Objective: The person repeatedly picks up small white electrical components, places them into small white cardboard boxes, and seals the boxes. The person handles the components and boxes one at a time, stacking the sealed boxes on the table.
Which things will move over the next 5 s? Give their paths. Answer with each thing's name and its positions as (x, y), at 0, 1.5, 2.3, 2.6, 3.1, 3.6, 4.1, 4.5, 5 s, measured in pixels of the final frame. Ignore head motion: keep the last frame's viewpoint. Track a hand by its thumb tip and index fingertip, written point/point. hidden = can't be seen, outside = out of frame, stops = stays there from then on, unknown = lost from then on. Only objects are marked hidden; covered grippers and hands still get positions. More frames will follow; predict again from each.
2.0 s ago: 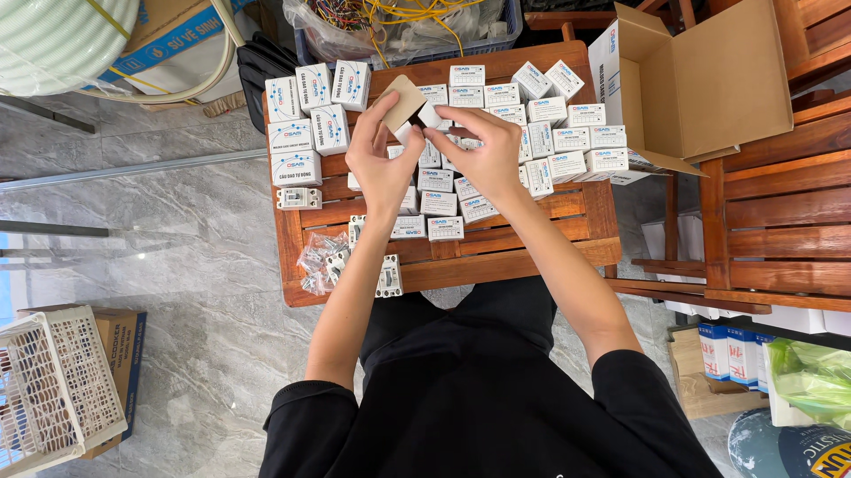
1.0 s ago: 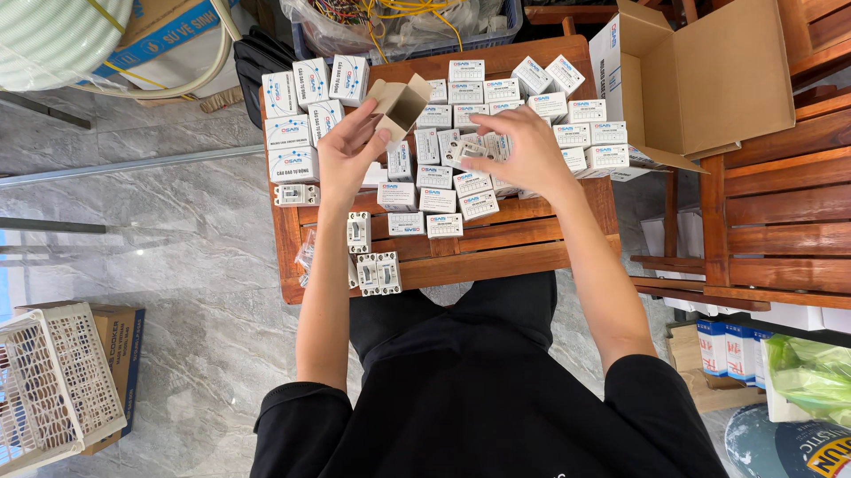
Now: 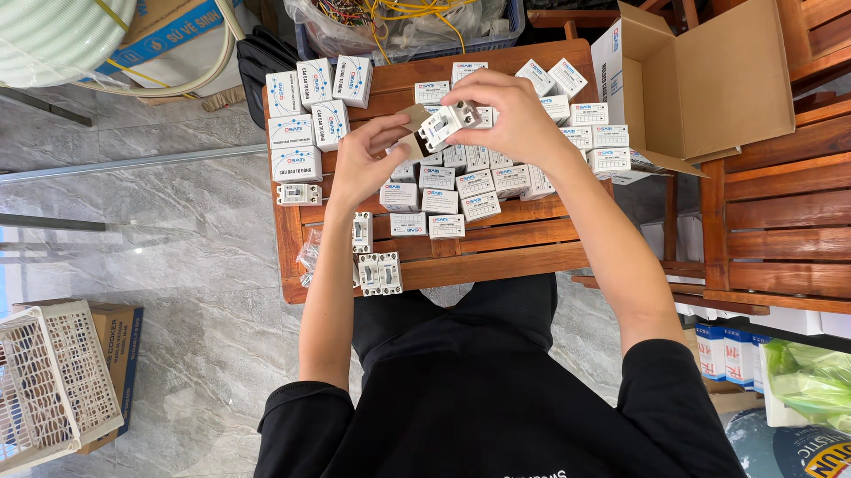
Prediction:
small white cardboard box: (410, 135) (394, 127) (281, 123) (283, 120) (355, 114) (424, 123) (426, 130) stops
white circuit breaker: (447, 123) (405, 119) (274, 115) (276, 112) (356, 106) (433, 119) stops
small clear bag of screws: hidden hidden hidden hidden (415, 151) (449, 101) (432, 132) hidden hidden
left hand: (403, 149)/(408, 118) (406, 153)/(382, 111) (293, 147)/(253, 114) (295, 144)/(257, 111) (361, 141)/(329, 99) (431, 150)/(410, 106) (435, 160)/(419, 115) (435, 160)/(422, 113) (431, 158)/(410, 108)
right hand: (447, 142)/(442, 107) (411, 160)/(399, 119) (336, 229)/(323, 245) (320, 229)/(324, 232) (411, 162)/(396, 137) (448, 129)/(454, 81) (427, 134)/(430, 131) (433, 138)/(430, 136) (438, 142)/(429, 117)

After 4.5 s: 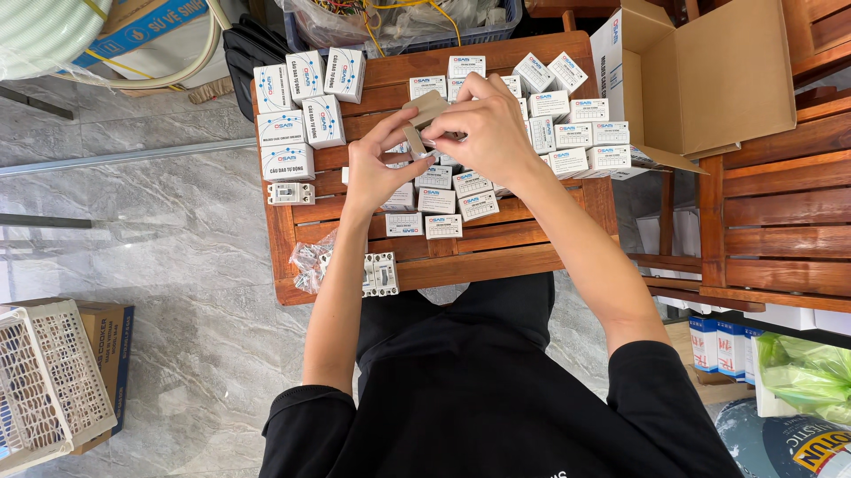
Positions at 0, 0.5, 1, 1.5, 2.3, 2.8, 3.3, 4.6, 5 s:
small white cardboard box: (424, 127) (426, 128) (432, 145) (438, 142) (436, 150) (436, 149) (437, 153) (509, 31) (493, 66)
left hand: (430, 158)/(416, 109) (426, 156)/(403, 103) (421, 153)/(412, 130) (428, 151)/(396, 117) (426, 150)/(415, 112) (428, 151)/(423, 119) (429, 152)/(428, 127) (441, 167)/(423, 119) (436, 165)/(421, 121)
right hand: (427, 135)/(424, 133) (433, 140)/(423, 113) (444, 131)/(445, 112) (455, 115)/(447, 115) (448, 122)/(443, 110) (454, 119)/(448, 108) (449, 135)/(446, 126) (513, 33)/outside (494, 74)/(482, 52)

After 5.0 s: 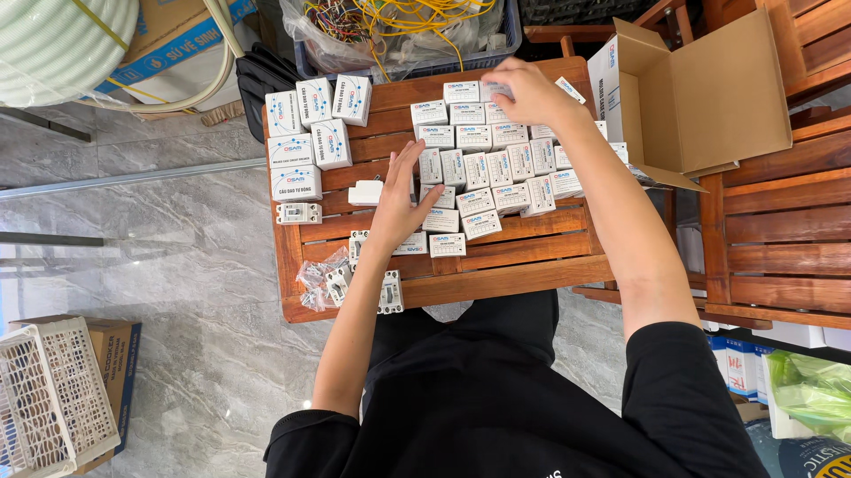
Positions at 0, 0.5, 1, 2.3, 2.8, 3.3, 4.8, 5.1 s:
white circuit breaker: (366, 193) (366, 193) (366, 193) (415, 141) (430, 149) (439, 132) (439, 159) (448, 171)
left hand: (440, 185)/(425, 143) (372, 177)/(376, 165) (346, 209)/(336, 196) (430, 157)/(384, 111) (426, 147)/(418, 127) (435, 160)/(418, 136) (407, 166)/(413, 152) (410, 172)/(419, 160)
right hand: (495, 98)/(484, 77) (481, 87)/(480, 75) (462, 143)/(456, 145) (433, 156)/(432, 124) (441, 162)/(446, 126) (456, 157)/(462, 100) (464, 165)/(462, 126) (456, 184)/(457, 144)

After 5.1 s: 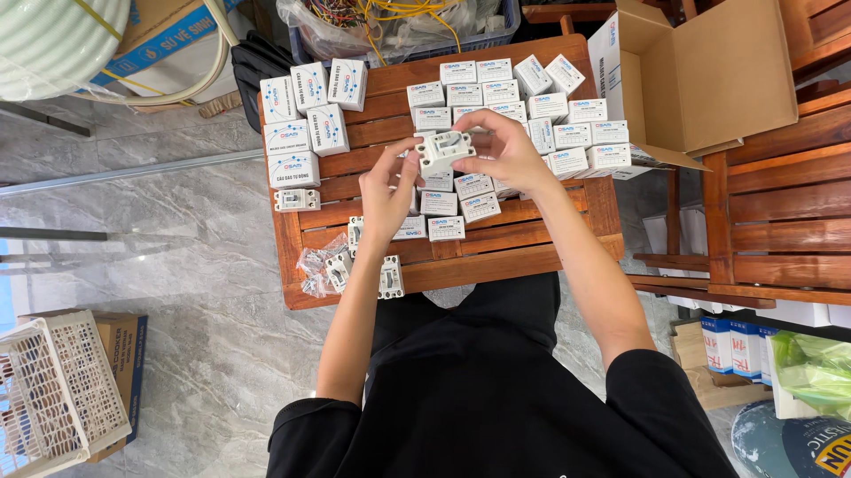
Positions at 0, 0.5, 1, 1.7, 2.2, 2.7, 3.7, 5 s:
small white cardboard box: (328, 129) (325, 127) (336, 132) (406, 127) (415, 131) (425, 137) (424, 106) (429, 116)
left hand: (408, 153)/(417, 140) (341, 141)/(317, 133) (350, 157)/(317, 138) (401, 158)/(386, 110) (400, 156)/(400, 109) (413, 162)/(403, 112) (434, 145)/(391, 119) (403, 130)/(391, 143)
right hand: (455, 164)/(455, 123) (460, 167)/(459, 133) (456, 166)/(464, 115) (432, 123)/(429, 90) (445, 134)/(437, 91) (480, 128)/(457, 102) (427, 121)/(436, 112) (466, 104)/(447, 106)

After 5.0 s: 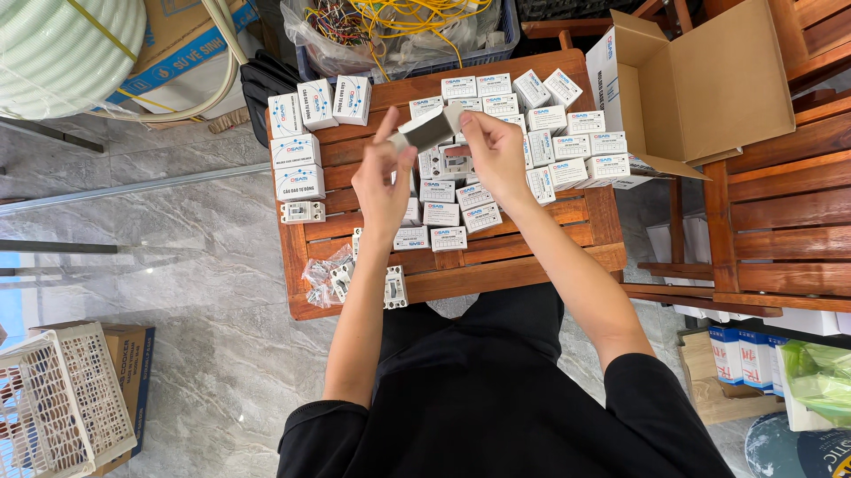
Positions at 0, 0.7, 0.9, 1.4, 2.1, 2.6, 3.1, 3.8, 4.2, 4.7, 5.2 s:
white circuit breaker: (456, 162) (456, 162) (453, 163) (452, 140) (437, 140) (438, 144) (432, 142) (444, 141) (443, 138) stops
small white cardboard box: (428, 129) (418, 132) (390, 126) (388, 130) (402, 138) (409, 147) (423, 144) (434, 142) (431, 140) (430, 139) (428, 123)
left hand: (404, 143)/(393, 155) (411, 159)/(390, 118) (394, 152)/(369, 115) (392, 148)/(367, 112) (417, 152)/(403, 110) (429, 154)/(420, 115) (415, 149)/(411, 115) (396, 157)/(386, 124) (338, 220)/(336, 212) (338, 257)/(340, 254) (341, 173)/(335, 175)
right hand: (464, 117)/(446, 119) (462, 123)/(454, 116) (455, 172)/(459, 131) (469, 162)/(468, 127) (461, 146)/(456, 121) (461, 149)/(447, 136) (446, 153)/(446, 142) (447, 166)/(451, 131) (444, 174)/(451, 129) (450, 164)/(458, 119) (470, 131)/(496, 84)

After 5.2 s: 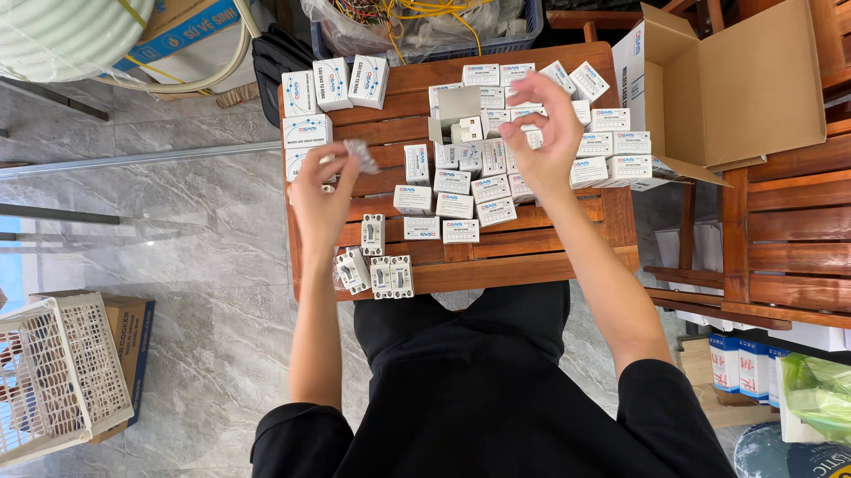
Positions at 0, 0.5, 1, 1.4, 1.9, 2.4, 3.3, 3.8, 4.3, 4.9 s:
small clear bag of screws: (359, 157) (441, 134) (454, 123) (458, 132) (459, 153) (464, 153) (455, 125) hidden hidden hidden
left hand: (359, 158)/(352, 159) (434, 129)/(426, 126) (430, 128)/(423, 113) (451, 137)/(448, 129) (445, 147)/(443, 134) (456, 157)/(446, 138) (458, 154)/(434, 118) stops
right hand: (499, 123)/(530, 74) (450, 158)/(455, 133) (472, 120)/(467, 104) (471, 117)/(463, 96) (468, 147)/(464, 139) (477, 149)/(466, 139) (458, 117)/(456, 115) (457, 132)/(451, 136) (461, 132)/(456, 135) (445, 148)/(451, 125)

